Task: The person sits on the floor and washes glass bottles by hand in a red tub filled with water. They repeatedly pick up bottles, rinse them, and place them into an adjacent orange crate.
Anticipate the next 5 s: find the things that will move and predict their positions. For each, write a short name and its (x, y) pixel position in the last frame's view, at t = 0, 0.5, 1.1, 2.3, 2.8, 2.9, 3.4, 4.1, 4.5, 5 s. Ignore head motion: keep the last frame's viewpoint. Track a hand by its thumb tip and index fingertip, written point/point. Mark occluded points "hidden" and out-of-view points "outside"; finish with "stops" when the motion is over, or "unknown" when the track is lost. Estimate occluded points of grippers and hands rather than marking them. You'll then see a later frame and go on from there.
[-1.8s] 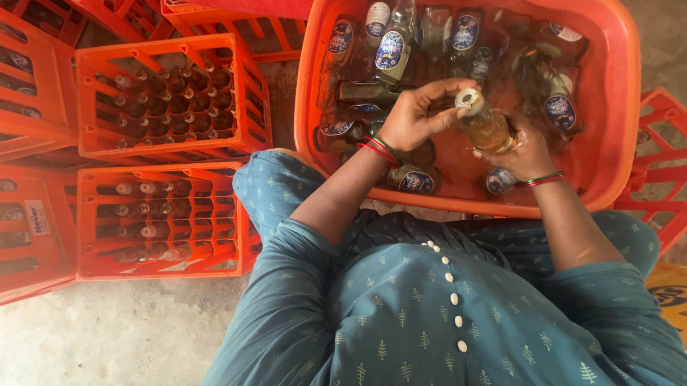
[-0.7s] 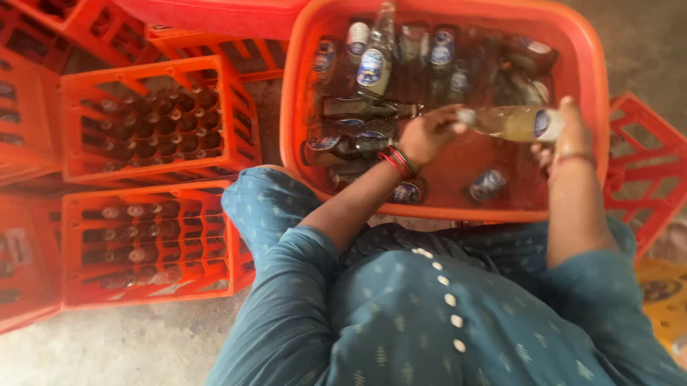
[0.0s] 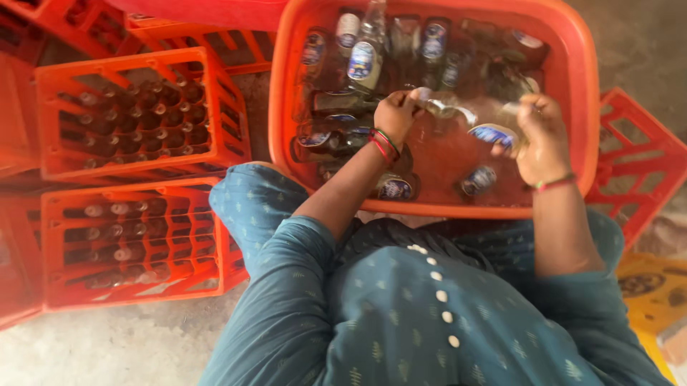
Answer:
clear glass bottle with white cap and blue label: (474, 118) (487, 118) (475, 103) (510, 114) (493, 125) (491, 131) (504, 122) (506, 122) stops
left hand: (426, 103)/(425, 103) (444, 111)/(437, 101) (435, 84)/(431, 77) (439, 96)/(429, 95) (437, 99)/(440, 101) (436, 100)/(440, 103) (439, 101)/(446, 112) (442, 104)/(449, 116) (443, 105)/(452, 118) (445, 106)/(453, 124)
right hand: (542, 97)/(531, 96) (549, 101)/(528, 111) (539, 102)/(506, 112) (561, 123)/(563, 103) (539, 119)/(508, 132) (538, 122)/(508, 129) (538, 130)/(549, 118) (545, 126)/(557, 116) (550, 124)/(561, 117) (552, 122)/(562, 117)

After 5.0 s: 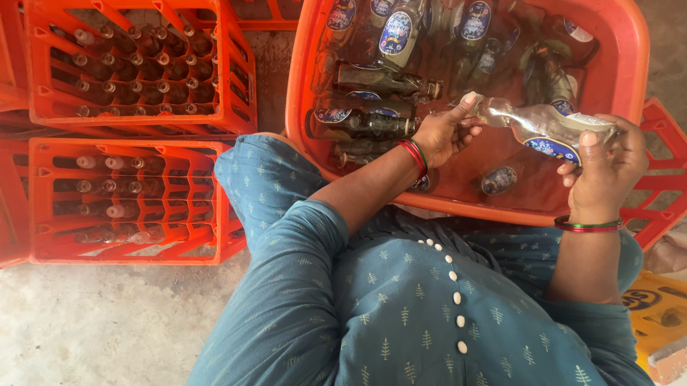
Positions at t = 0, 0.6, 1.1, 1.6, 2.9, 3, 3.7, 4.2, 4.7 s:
clear glass bottle with white cap and blue label: (539, 125) (520, 115) (529, 123) (532, 127) (531, 117) (534, 117) (538, 120) stops
left hand: (470, 97)/(474, 116) (476, 82)/(476, 82) (458, 97)/(469, 111) (460, 103)/(469, 118) (457, 98)/(466, 98) (457, 96)/(466, 98) (461, 101)/(472, 106) (462, 100)/(475, 108) (465, 97)/(477, 101)
right hand: (589, 131)/(599, 126) (570, 121)/(540, 112) (590, 124)/(585, 126) (586, 129)/(590, 127) (580, 134)/(593, 117) (582, 135)/(595, 117) (592, 134)/(607, 117) (595, 134)/(610, 119) (602, 137)/(610, 120)

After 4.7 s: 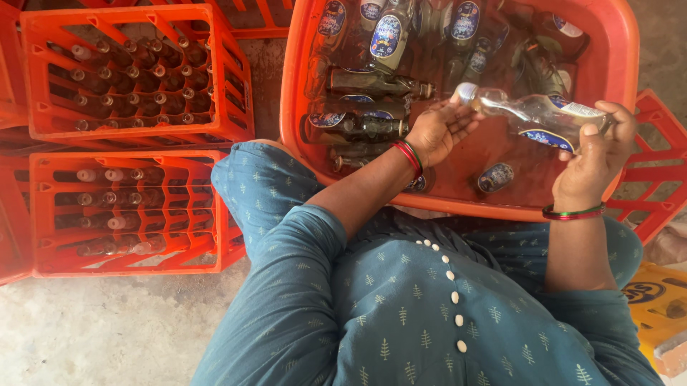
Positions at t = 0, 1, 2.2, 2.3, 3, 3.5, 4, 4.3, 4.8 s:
clear glass bottle with white cap and blue label: (532, 115) (520, 113) (486, 115) (478, 120) (466, 119) (466, 118) (473, 120) (516, 107) (484, 104)
left hand: (455, 95)/(468, 98) (445, 97)/(463, 101) (444, 98)/(449, 90) (439, 102)/(442, 91) (430, 108)/(423, 98) (430, 107)/(423, 98) (437, 91)/(428, 86) (485, 80)/(466, 67) (461, 76)/(445, 76)
right hand: (591, 128)/(599, 110) (584, 125)/(588, 106) (501, 151)/(510, 114) (498, 149)/(504, 117) (483, 147)/(489, 120) (477, 149)/(488, 110) (470, 150)/(482, 112) (498, 143)/(504, 98) (502, 146)/(501, 112)

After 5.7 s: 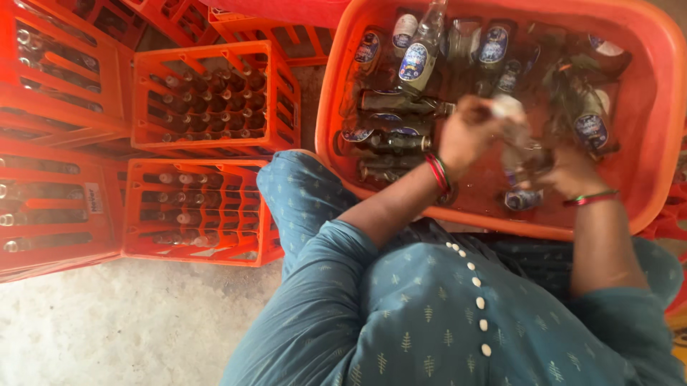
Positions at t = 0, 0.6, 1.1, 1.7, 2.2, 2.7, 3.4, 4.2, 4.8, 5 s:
clear glass bottle with white cap and blue label: (520, 148) (528, 141) (533, 136) (551, 132) (564, 126) (565, 107) (637, 117) outside (602, 266) (592, 265)
left hand: (496, 113)/(486, 101) (473, 99)/(464, 110) (471, 102)/(473, 110) (476, 103)/(480, 116) (483, 108)/(485, 117) (481, 94)/(484, 82) (633, 68)/(639, 65) (460, 154)/(460, 140) (436, 186)/(446, 156) (440, 195)/(445, 169)
right hand: (519, 179)/(511, 145) (563, 155)/(554, 134) (565, 154)/(567, 129) (590, 135)/(611, 118) (612, 130)/(645, 114) (621, 143)/(674, 106) (653, 125)/(663, 90) outside (599, 270)/(612, 259) (587, 272)/(595, 260)

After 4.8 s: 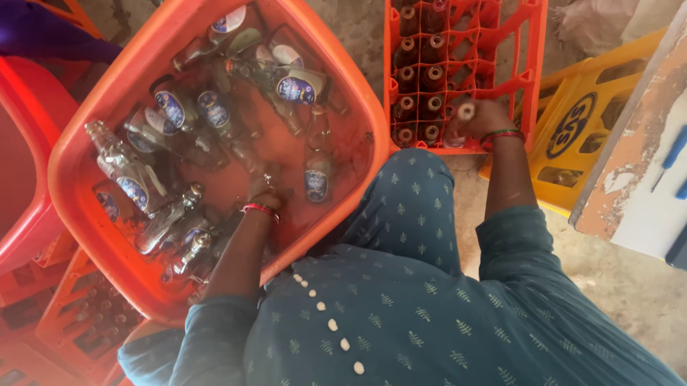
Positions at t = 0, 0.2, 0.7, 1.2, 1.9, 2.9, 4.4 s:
greenish glass bottle with blue label: (318, 169) (318, 169) (318, 169) (318, 169) (319, 150) (212, 159) (247, 121)
left hand: (294, 193)/(279, 165) (301, 197)/(289, 174) (288, 188)/(275, 169) (288, 173)/(271, 152) (294, 150)/(275, 128) (187, 138)/(190, 133) (211, 117)/(199, 114)
right hand: (459, 129)/(462, 110) (457, 136)/(458, 119) (445, 125)/(449, 117) (434, 92)/(450, 80) (307, 104)/(315, 82) (260, 93)/(258, 86) (285, 69)/(281, 79)

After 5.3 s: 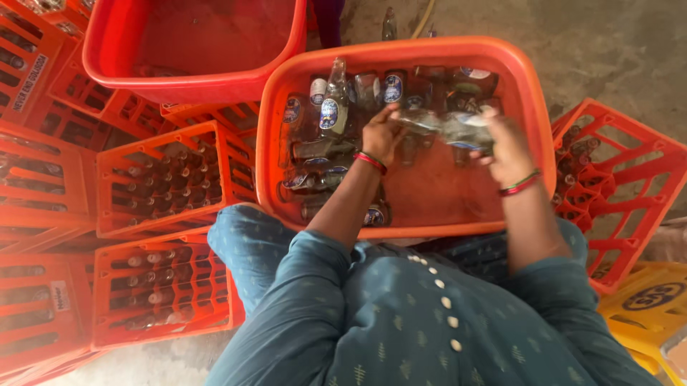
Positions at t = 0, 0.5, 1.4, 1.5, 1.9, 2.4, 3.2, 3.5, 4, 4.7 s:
greenish glass bottle with blue label: (449, 128) (443, 131) (461, 124) (444, 127) (452, 128) (451, 127) (454, 118) (458, 117) stops
left hand: (403, 112)/(406, 103) (414, 113)/(414, 101) (413, 106)/(409, 99) (414, 104)/(411, 101) (413, 87)/(403, 102) (392, 118)/(396, 125) (390, 118)/(397, 121) (392, 118)/(398, 122) (397, 115)/(404, 118) (399, 111)/(409, 121)
right hand: (508, 99)/(486, 108) (503, 101)/(484, 102) (491, 116)/(470, 120) (490, 117)/(472, 118) (486, 123)/(465, 123) (493, 113)/(492, 115) (516, 101)/(505, 104) (525, 100)/(507, 102) (498, 112)/(511, 96) (491, 103)/(503, 91)

